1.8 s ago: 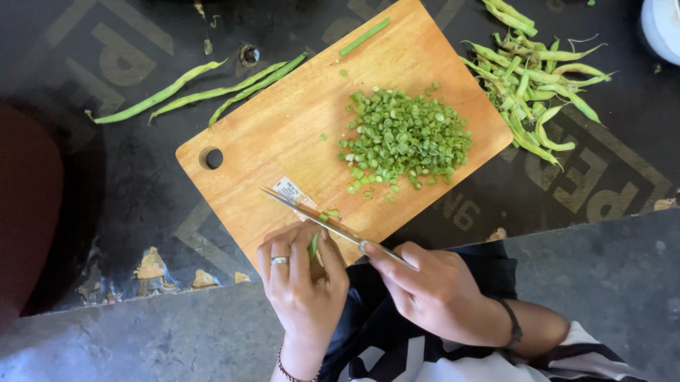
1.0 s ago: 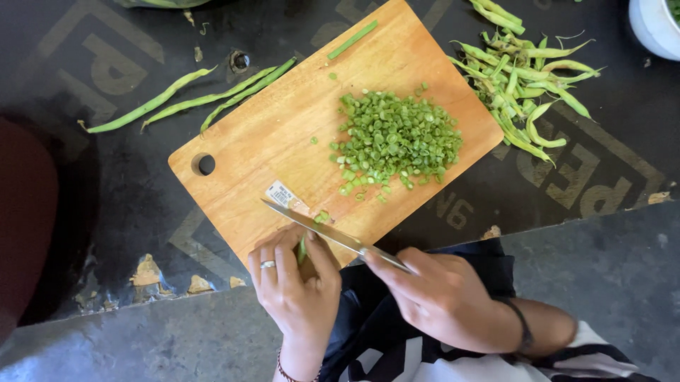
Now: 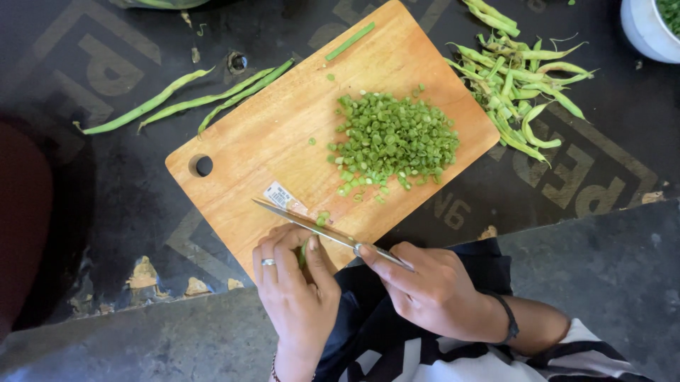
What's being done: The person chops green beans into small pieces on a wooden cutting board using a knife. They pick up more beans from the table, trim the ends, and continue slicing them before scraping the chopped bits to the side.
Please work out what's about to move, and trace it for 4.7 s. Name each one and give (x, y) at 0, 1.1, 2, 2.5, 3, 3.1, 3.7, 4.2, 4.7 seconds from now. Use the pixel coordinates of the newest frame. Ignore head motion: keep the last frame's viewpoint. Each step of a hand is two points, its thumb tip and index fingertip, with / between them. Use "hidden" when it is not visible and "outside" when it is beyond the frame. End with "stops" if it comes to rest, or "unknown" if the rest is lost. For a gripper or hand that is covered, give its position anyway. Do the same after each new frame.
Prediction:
steel knife: (338, 238) (353, 221) (349, 199) stops
short green bean piece: (303, 254) (294, 252) (403, 234) (461, 217) (388, 194) (359, 197) (344, 201) (321, 218) (272, 250)
left hand: (309, 239)/(303, 235) (298, 249)/(290, 236) (404, 247)/(396, 231) (452, 225)/(448, 214) (374, 192)/(381, 175) (346, 200)/(351, 184) (331, 206)/(332, 188) (307, 224)/(306, 202) (253, 260)/(255, 244)
right hand: (388, 271)/(362, 244) (385, 251)/(379, 225) (457, 248)/(468, 220) (478, 221)/(503, 214) (512, 224)/(526, 222) (549, 190)/(549, 189) (562, 80)/(565, 70) (555, 81)/(562, 74) (552, 86)/(558, 78)

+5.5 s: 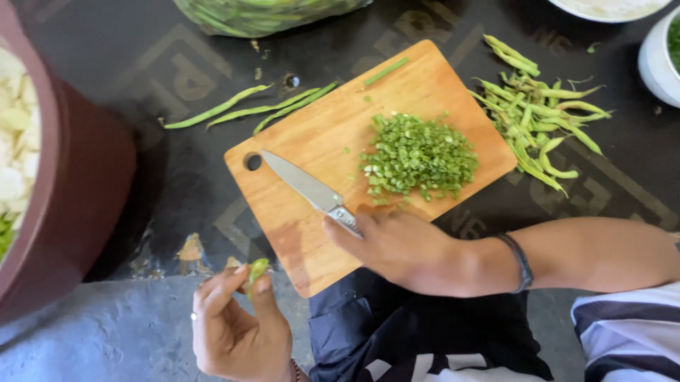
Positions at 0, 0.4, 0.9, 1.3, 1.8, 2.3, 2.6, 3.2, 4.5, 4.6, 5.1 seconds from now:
steel knife: (329, 204) (356, 217) (398, 198) (407, 206) (387, 210) (373, 205) (361, 198) (399, 226) (369, 210) (376, 216) (377, 219)
short green bean piece: (257, 270) (267, 259) (336, 231) (347, 206) stops
left hand: (260, 273)/(243, 274) (269, 261)/(261, 258) (348, 224)/(342, 217) (348, 215)/(342, 204) stops
right hand: (372, 249)/(333, 216) (393, 241)/(372, 201) (421, 233)/(416, 196) (427, 239)/(428, 207) (408, 249)/(409, 224) (398, 243)/(393, 224) (387, 240)/(377, 213) (430, 264)/(424, 243) (398, 247)/(392, 231) (406, 253)/(399, 237) (407, 260)/(397, 234)

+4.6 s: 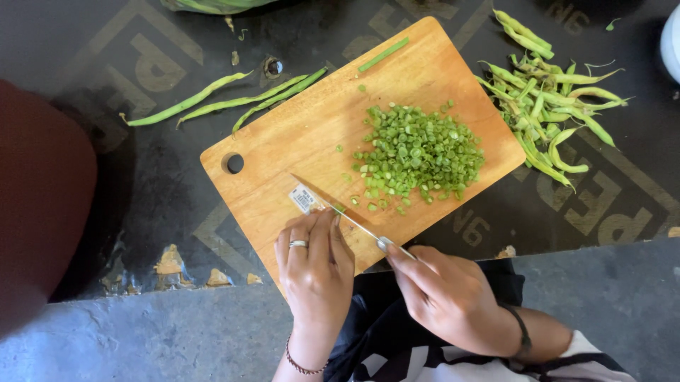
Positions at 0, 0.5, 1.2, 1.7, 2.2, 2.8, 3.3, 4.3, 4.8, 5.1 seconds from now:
steel knife: (369, 232) (369, 234) (381, 230) (377, 236) (353, 221) (365, 236) (392, 236) (338, 219) (398, 237) (392, 242)
right hand: (399, 265)/(392, 249) (400, 271)/(390, 246) (409, 259)/(406, 245) (401, 263)/(409, 260) (377, 249)/(389, 258) (394, 269)/(391, 254) (416, 265)/(427, 258) (377, 258)/(368, 245) (423, 266)/(433, 262) (420, 269)/(427, 261)

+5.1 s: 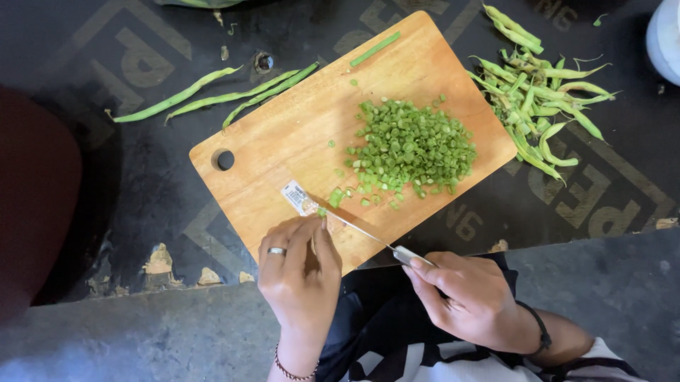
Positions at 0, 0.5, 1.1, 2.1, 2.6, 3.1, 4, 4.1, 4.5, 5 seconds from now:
steel knife: (381, 243) (380, 242) (342, 222) (375, 245) (368, 248) (339, 232) (450, 191) (438, 215) (458, 216) (425, 205)
left hand: (317, 227)/(316, 221) (316, 226)/(313, 218) (313, 227)/(312, 216) (312, 224)/(307, 220) (310, 226)/(307, 219) (308, 227)/(305, 221) (342, 210)/(346, 196) (344, 207)/(348, 195) (342, 212)/(343, 207) (240, 111)/(231, 107)
right hand: (410, 270)/(416, 261) (407, 269)/(415, 260) (368, 253)/(377, 256) (401, 275)/(409, 267) (393, 277)/(405, 280) (368, 265)/(370, 256) (475, 226)/(480, 217) (465, 244)/(472, 233) (475, 254)/(484, 244) (438, 237)/(442, 223)

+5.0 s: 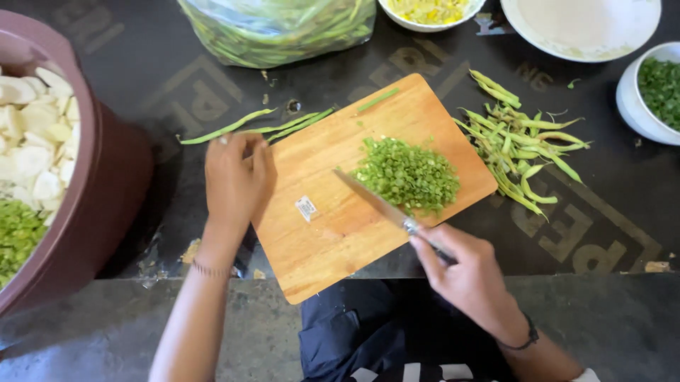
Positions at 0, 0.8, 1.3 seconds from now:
steel knife: (399, 218) (414, 223) (383, 230)
long whole green bean: (226, 128) (198, 179) (273, 196)
left hand: (263, 145)/(257, 143) (269, 147)/(269, 137) (284, 225)/(268, 207)
right hand: (410, 245)/(413, 233) (436, 248)/(440, 235) (405, 250)/(410, 241)

